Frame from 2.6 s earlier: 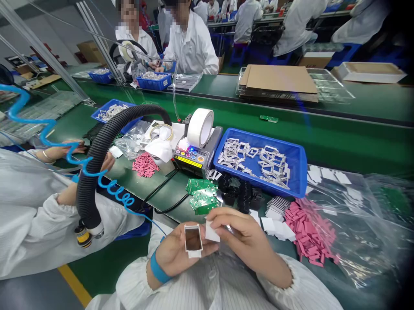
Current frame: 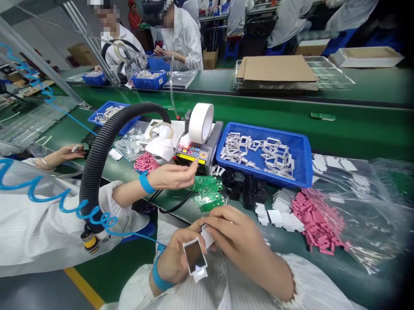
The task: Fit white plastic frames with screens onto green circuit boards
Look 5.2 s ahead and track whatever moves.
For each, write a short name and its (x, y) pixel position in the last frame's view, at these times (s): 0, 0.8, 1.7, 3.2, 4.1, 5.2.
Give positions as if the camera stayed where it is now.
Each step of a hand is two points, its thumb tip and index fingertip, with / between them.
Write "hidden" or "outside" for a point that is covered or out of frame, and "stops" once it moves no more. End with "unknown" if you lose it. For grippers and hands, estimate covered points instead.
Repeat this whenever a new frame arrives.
white plastic frame with screen: hidden (191, 235) (209, 247) (230, 251) (225, 244) (203, 236)
white square backing plate: (207, 236) (206, 217) (234, 230) (230, 252) (225, 246) (203, 238)
pink rubber connector strip: hidden hidden hidden (305, 211) (279, 221) (205, 222)
right hand: (209, 224)/(199, 223) (228, 227)/(230, 236) (250, 239)/(225, 222) (311, 209)/(304, 210) (289, 220)/(281, 222) (217, 242)/(200, 218)

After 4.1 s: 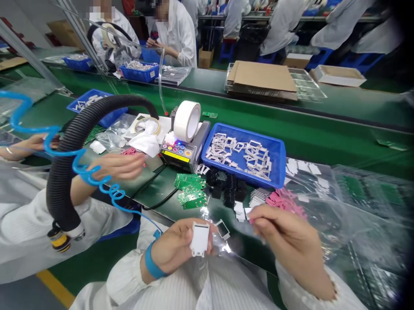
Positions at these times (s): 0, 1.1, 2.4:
white plastic frame with screen: (200, 239) (180, 231) (186, 226)
white square backing plate: (200, 240) (180, 233) hidden
pink rubber connector strip: (249, 217) (183, 218) (186, 226)
left hand: (192, 230)/(213, 229) (174, 219)/(192, 224) (182, 236)/(191, 219)
right hand: (258, 215)/(251, 217) (192, 236)/(178, 214) (184, 229)/(183, 222)

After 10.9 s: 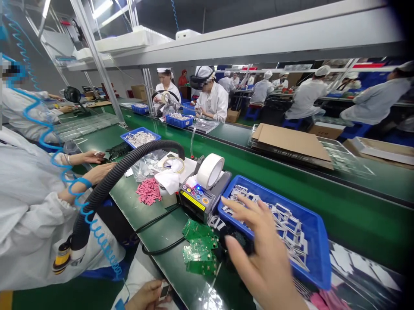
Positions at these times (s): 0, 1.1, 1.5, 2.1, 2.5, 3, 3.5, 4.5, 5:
white plastic frame with screen: (165, 291) (159, 306) outside outside outside stops
right hand: (226, 238)/(226, 214) (205, 227)/(202, 219) (219, 236)/(217, 232) (202, 223)/(202, 200) (204, 219)/(200, 196) (200, 224)/(198, 198) (205, 221)/(205, 196) (204, 221)/(201, 198) (201, 219)/(200, 198)

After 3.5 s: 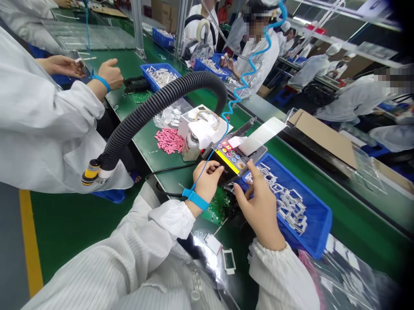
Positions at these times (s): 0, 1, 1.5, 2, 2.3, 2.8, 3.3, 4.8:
white plastic frame with screen: (213, 244) (213, 244) (213, 244) (213, 244) (213, 244) (213, 244) (213, 244) (218, 251)
left hand: (222, 167)/(222, 166) (227, 166)/(222, 171) (181, 127)/(173, 140) (207, 170)/(204, 173) (209, 170)/(204, 170) (181, 182)/(179, 177) (192, 176)/(188, 182) (221, 256)/(230, 253)
right hand: (238, 184)/(247, 161) (236, 183)/(239, 162) (232, 181)/(239, 162) (232, 182)/(240, 161) (232, 182)/(240, 162) (231, 182)/(240, 162) (231, 183)/(239, 161) (247, 216)/(246, 204)

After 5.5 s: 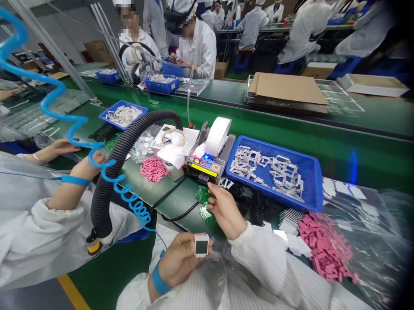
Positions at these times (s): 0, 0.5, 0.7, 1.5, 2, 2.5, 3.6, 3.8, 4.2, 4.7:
white plastic frame with screen: (201, 246) (173, 219) (157, 215) (213, 218) (210, 216) (187, 218) (232, 241) (239, 264) hidden hidden
white square backing plate: hidden hidden hidden hidden hidden hidden (232, 241) (239, 264) hidden hidden
pink rubber connector strip: hidden hidden hidden hidden hidden hidden (235, 257) (236, 270) hidden hidden
green circuit board: hidden hidden hidden hidden hidden (226, 210) (252, 277) (243, 248) (236, 253) (234, 253)
small piece of clear tape: (206, 181) (198, 188) (201, 192) (218, 216) (214, 213) hidden hidden hidden hidden hidden
left hand: (195, 242)/(203, 239) (174, 217)/(174, 212) (158, 213)/(156, 206) (211, 217)/(215, 206) (208, 215)/(210, 204) (186, 221)/(187, 214) (219, 228)/(233, 226) (246, 240)/(245, 249) (223, 228)/(240, 260) (226, 229)/(242, 240)
right hand: (207, 182)/(210, 187) (200, 185)/(204, 193) (184, 240)/(195, 246) (224, 214)/(223, 223) (221, 207)/(220, 207) (226, 215)/(221, 205) (261, 276)/(251, 272) (247, 240)/(240, 232) (239, 230)/(238, 235) (230, 230)/(231, 233)

